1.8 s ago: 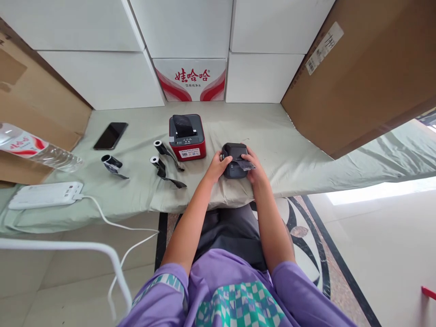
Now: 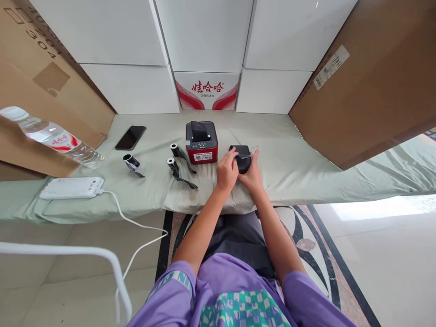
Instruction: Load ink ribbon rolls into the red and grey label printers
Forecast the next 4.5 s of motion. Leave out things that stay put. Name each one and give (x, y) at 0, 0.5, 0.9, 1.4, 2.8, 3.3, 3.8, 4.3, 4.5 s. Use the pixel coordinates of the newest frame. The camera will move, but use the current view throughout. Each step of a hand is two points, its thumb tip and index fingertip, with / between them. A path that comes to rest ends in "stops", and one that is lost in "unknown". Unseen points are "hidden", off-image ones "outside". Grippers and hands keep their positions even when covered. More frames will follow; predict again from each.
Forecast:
white roll with black tail: hidden hidden hidden (198, 128) (198, 133) (162, 120) (159, 140) (157, 154) (157, 154)
black ink ribbon roll: (176, 150) (176, 150) (176, 150) (176, 150) (176, 150) (176, 150) (176, 150) (168, 127) (165, 118)
left hand: (234, 159)/(238, 153) (177, 133)/(176, 132) (189, 144)/(191, 142) (185, 139)/(186, 132) (196, 143)/(195, 142) (162, 115)/(163, 117) unknown
right hand: (232, 172)/(259, 148) (239, 166)/(263, 150) (239, 166)/(262, 150) (242, 165)/(261, 151) (244, 164)/(253, 152) stops

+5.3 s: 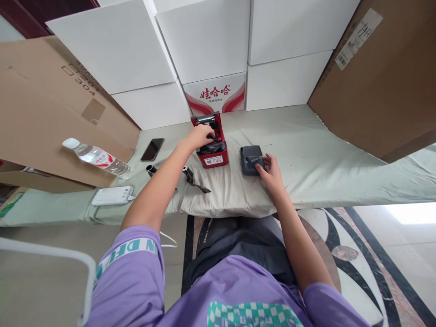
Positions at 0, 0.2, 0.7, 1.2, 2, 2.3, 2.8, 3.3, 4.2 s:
left hand: (212, 141)/(216, 139) (211, 141)/(216, 138) (208, 144)/(211, 143) (211, 149)/(212, 147) (214, 252)/(223, 249) (202, 212)/(210, 208) (210, 158)/(219, 154) (222, 203)/(231, 198) (244, 234)/(250, 236)
right hand: (256, 164)/(263, 153) (255, 164)/(263, 153) (255, 164)/(263, 153) (263, 163)/(266, 153) (207, 114)/(202, 110) (208, 117)/(202, 111) (208, 119)/(204, 119) (200, 128)/(204, 135) (213, 177)/(217, 162)

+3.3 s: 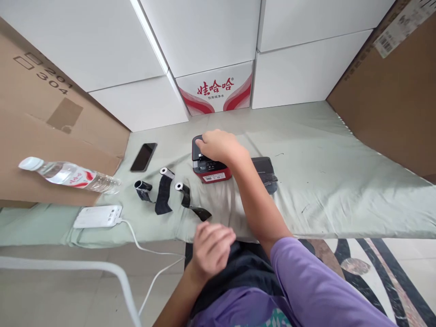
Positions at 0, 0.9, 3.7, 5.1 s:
grey label printer: (265, 174) (265, 174) (263, 183) (262, 182)
left hand: (225, 241)/(236, 238) (249, 262)/(256, 264) (248, 262)/(254, 263) (254, 268)/(259, 268)
right hand: (196, 141)/(202, 148) (213, 209)/(217, 185) (245, 171)/(252, 141) (258, 172)/(260, 152)

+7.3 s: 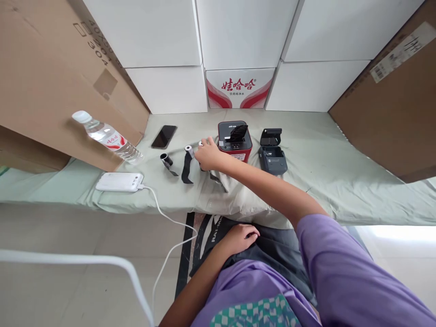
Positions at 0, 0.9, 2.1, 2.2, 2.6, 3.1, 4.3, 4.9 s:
black ink ribbon roll: (206, 165) (272, 168) (270, 149) (271, 150) (270, 148) (269, 150) (269, 153) (269, 153)
right hand: (202, 164)/(201, 159) (270, 172)/(255, 172) (275, 150)/(269, 146) (275, 150)/(269, 147) (277, 147)/(272, 144) (278, 147)/(271, 146) (283, 173)/(275, 165) (276, 133)/(270, 130)

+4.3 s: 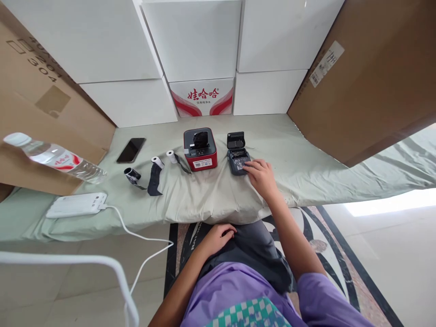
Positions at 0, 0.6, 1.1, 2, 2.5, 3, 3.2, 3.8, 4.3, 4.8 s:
grey label printer: (238, 158) (238, 159) (238, 161) (241, 164) (242, 163) (243, 165) (243, 167) (243, 167) (241, 167) (240, 172)
left hand: (233, 232)/(238, 233) (233, 232)/(237, 233) (233, 231)/(237, 233) (229, 211)/(234, 209) (233, 164)/(230, 157) (229, 164)/(229, 161) (231, 166)/(228, 159) (232, 154)/(237, 146) (234, 159)/(240, 157) (236, 158)/(240, 151)
right hand: (247, 172)/(239, 166) (236, 136)/(232, 134) (242, 153)/(237, 156) (240, 178)/(258, 159) (241, 171)/(256, 154) (243, 170)/(256, 154) (243, 169)/(257, 154) (243, 169)/(256, 155) (244, 168)/(255, 154) (247, 166)/(250, 156)

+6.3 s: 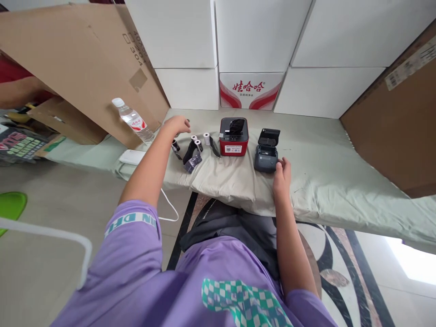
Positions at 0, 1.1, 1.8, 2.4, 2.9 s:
white roll with black tail: (194, 140) (190, 138) (236, 114) (270, 149) hidden
left hand: (194, 134)/(193, 130) (189, 141)/(193, 136) (241, 120)/(241, 113) (267, 148)/(269, 146) (274, 141)/(278, 132)

